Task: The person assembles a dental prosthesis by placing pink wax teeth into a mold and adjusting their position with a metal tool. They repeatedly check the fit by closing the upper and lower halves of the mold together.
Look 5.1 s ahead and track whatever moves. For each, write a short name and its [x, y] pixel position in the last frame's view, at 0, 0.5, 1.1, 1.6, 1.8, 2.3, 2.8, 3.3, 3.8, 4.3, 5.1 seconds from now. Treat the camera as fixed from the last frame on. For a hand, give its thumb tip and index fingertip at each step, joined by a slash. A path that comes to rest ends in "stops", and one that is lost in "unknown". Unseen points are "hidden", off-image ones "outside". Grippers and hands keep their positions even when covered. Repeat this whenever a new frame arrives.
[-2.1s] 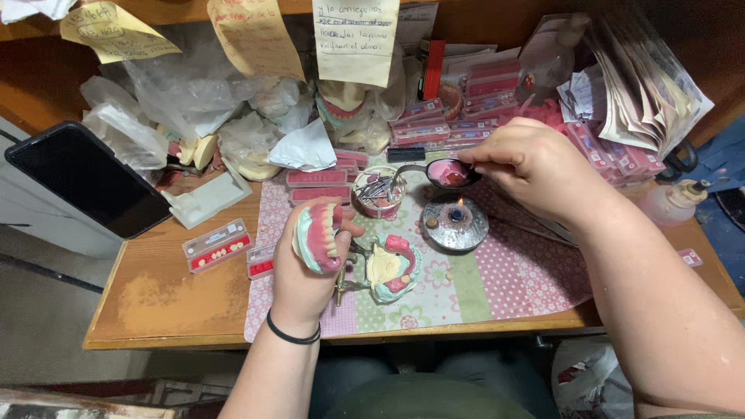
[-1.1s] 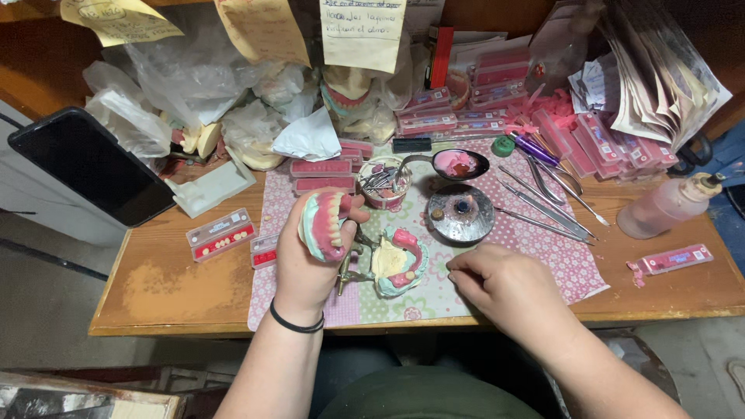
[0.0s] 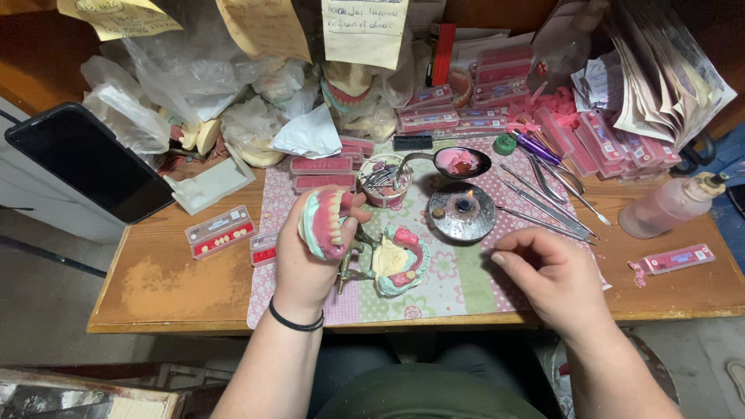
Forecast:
right hand: [498, 256]/[497, 246] [422, 269]/[424, 258] [404, 287]/[404, 277] [406, 292]/[403, 276] [401, 287]/[402, 278] stops

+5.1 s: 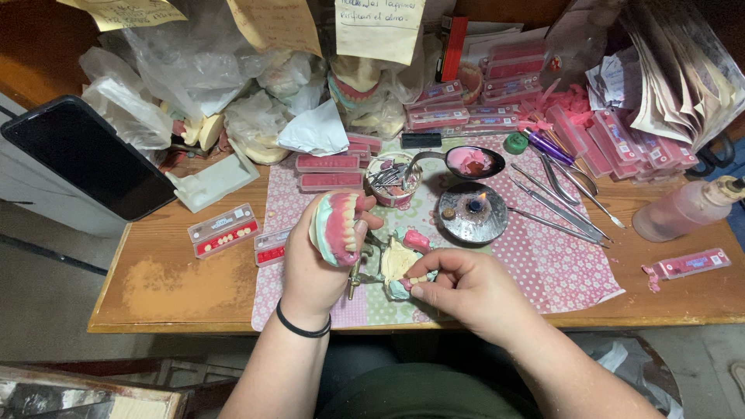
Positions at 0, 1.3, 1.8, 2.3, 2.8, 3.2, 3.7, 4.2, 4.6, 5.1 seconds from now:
hinged dental articulator with upper and lower denture casts: [364, 243] [369, 245] [366, 245] [373, 257] [408, 276] [410, 273] [412, 272] [391, 252] [380, 246] [402, 250]
thin metal wax carver: [556, 227] [546, 225] [542, 220] [563, 230] stops
left hand: [366, 226]/[357, 201] [375, 225]/[323, 192] [370, 215]/[333, 182] [377, 227]/[338, 174] [381, 220]/[397, 223] [389, 228]/[394, 226] [388, 224]/[395, 227] [398, 228]/[369, 176] [380, 205]/[362, 173] [389, 219]/[380, 202]
right hand: [409, 288]/[411, 285] [570, 236]/[569, 237] [569, 234]/[561, 225] [412, 318]/[437, 216] [416, 333]/[426, 207] [414, 328]/[416, 227] [415, 326]/[413, 238] [417, 331]/[446, 205] [420, 331]/[450, 207] [482, 329]/[523, 229]

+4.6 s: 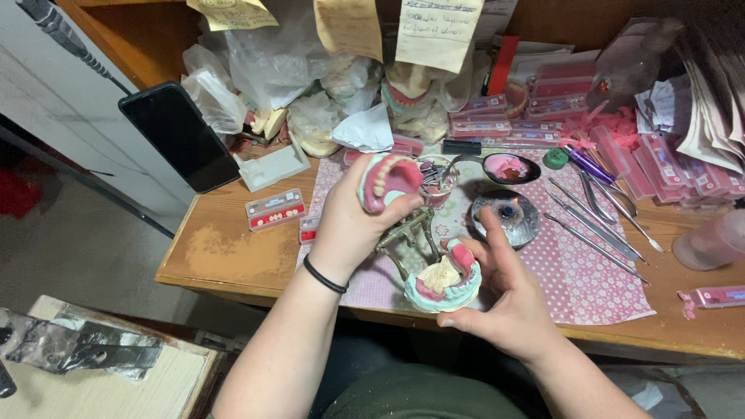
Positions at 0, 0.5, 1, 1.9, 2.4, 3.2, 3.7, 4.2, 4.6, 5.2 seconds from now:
hinged dental articulator with upper and lower denture casts: [416, 239] [436, 247] [450, 257] [447, 291] [445, 292] [443, 283] [436, 279] [440, 281] [445, 283] [445, 284]
pinkish plastic torch bottle with nozzle: [711, 242] [711, 242] [729, 252] [490, 265] [486, 268] [618, 253] outside stops
flat-handled metal scalpel: [597, 228] [597, 228] [597, 228] [597, 228] [597, 228] [597, 228] [597, 228] [597, 228] [573, 217] [464, 233]
left hand: [420, 199]/[407, 170] [426, 216]/[419, 200] [447, 227]/[434, 179] [456, 251]/[460, 240] [454, 254]/[454, 249] [450, 250]/[446, 248] [441, 248]/[445, 238] [444, 247]/[447, 239] [447, 248]/[447, 234] [449, 248]/[456, 234]
right hand: [444, 323]/[485, 212] [505, 330]/[555, 240] [690, 246]/outside [463, 288]/[505, 249] [459, 292]/[502, 254] [591, 260]/[643, 226] [734, 253]/outside [605, 226]/[602, 221] [589, 238]/[598, 226] [474, 251]/[471, 252]

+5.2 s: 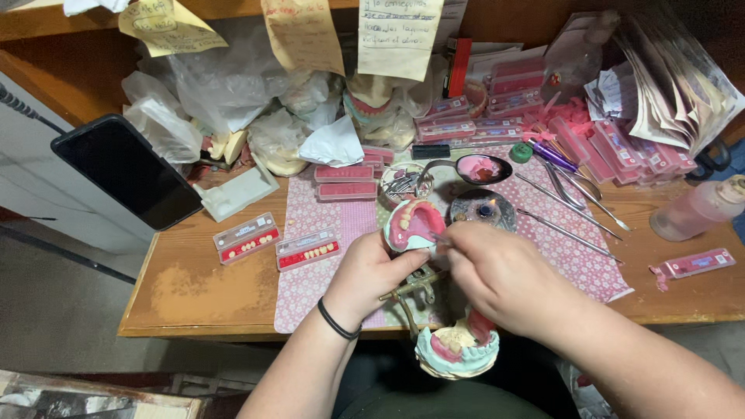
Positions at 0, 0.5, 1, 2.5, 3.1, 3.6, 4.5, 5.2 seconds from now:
hinged dental articulator with upper and lower denture casts: [428, 291] [429, 294] [425, 296] [424, 299] [422, 301] [428, 301] [398, 244] [398, 241]
flat-handled metal scalpel: [442, 242] [415, 240] [407, 242] [402, 243] [400, 244] [399, 247] hidden [616, 212]
left hand: [427, 254]/[433, 239] [420, 256]/[427, 247] [422, 257]/[427, 239] [416, 256]/[420, 245] [418, 258]/[424, 245] [416, 263]/[423, 247] [390, 222]/[385, 197] [390, 218]/[384, 194]
right hand: [453, 255]/[449, 255] [408, 259]/[457, 253] [418, 246]/[454, 253] [415, 247]/[443, 251] [413, 249]/[441, 255] [410, 251]/[440, 258] [653, 247]/[725, 284] [626, 241]/[649, 239]

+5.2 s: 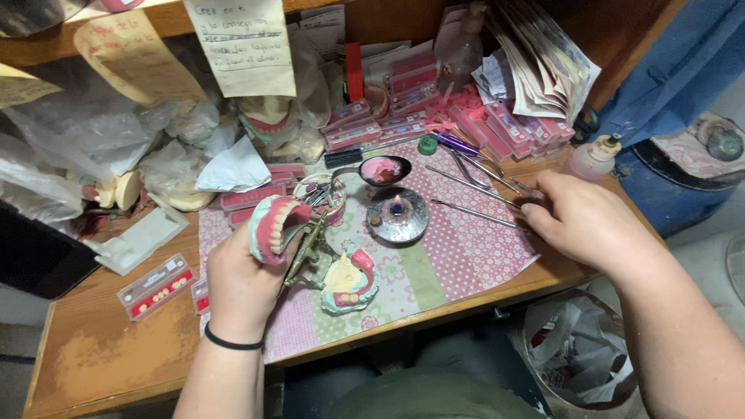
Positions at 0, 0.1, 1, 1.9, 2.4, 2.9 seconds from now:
hinged dental articulator with upper and lower denture casts: [313, 256] [311, 257] [308, 258] [370, 293] [368, 292] [330, 276]
flat-handled metal scalpel: [512, 186] [502, 197] [471, 217] stops
left hand: [300, 235]/[290, 212] [301, 235]/[291, 212] [286, 239]/[264, 197] [329, 261]/[364, 219] [333, 257]/[365, 219] [311, 248]/[325, 234]
right hand: [527, 211]/[545, 205] [526, 208]/[523, 193] [389, 336]/[389, 265] [387, 347]/[379, 239] [385, 344]/[377, 240] [357, 309]/[349, 236]

